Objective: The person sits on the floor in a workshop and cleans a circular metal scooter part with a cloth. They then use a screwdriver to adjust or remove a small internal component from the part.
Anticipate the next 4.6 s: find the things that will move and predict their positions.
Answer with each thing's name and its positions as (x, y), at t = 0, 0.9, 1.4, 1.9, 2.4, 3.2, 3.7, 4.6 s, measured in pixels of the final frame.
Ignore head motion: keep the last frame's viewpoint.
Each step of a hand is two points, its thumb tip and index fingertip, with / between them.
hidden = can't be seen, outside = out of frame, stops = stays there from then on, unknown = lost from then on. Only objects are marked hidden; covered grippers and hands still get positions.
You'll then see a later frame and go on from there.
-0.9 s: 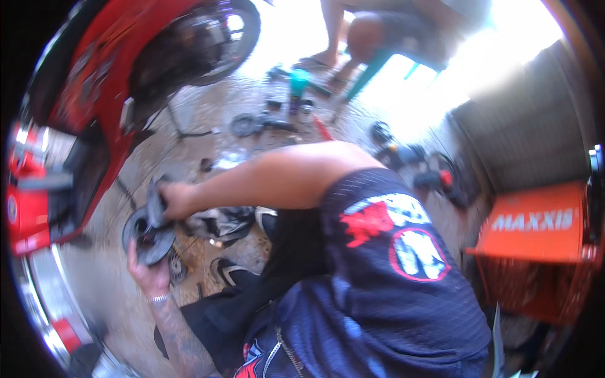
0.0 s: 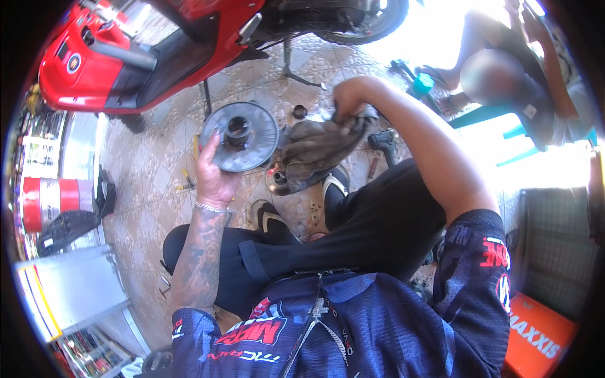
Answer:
round metal pulley disc with hub: (239, 136) (230, 134) (200, 133) (189, 161) (183, 148) (225, 135) (232, 142) (261, 144)
grey cloth rag: (317, 149) (337, 69) (205, 57) (97, 178) (177, 206) stops
dark green tool case: hidden hidden (256, 159) (256, 159) (256, 159) (256, 159) (253, 124) (231, 98)
left hand: (213, 134)/(228, 120) (201, 135)/(215, 120) (175, 138)/(188, 121) (165, 145)/(174, 127) (165, 149)/(175, 134) (209, 132)/(215, 124) (221, 140)/(228, 134) (236, 141)/(239, 142)
right hand: (341, 125)/(348, 113) outside (186, 66)/(191, 53) (99, 184)/(105, 165) (203, 88)/(216, 72) (240, 109)/(237, 115) (259, 165)/(269, 148) (268, 132)/(266, 135)

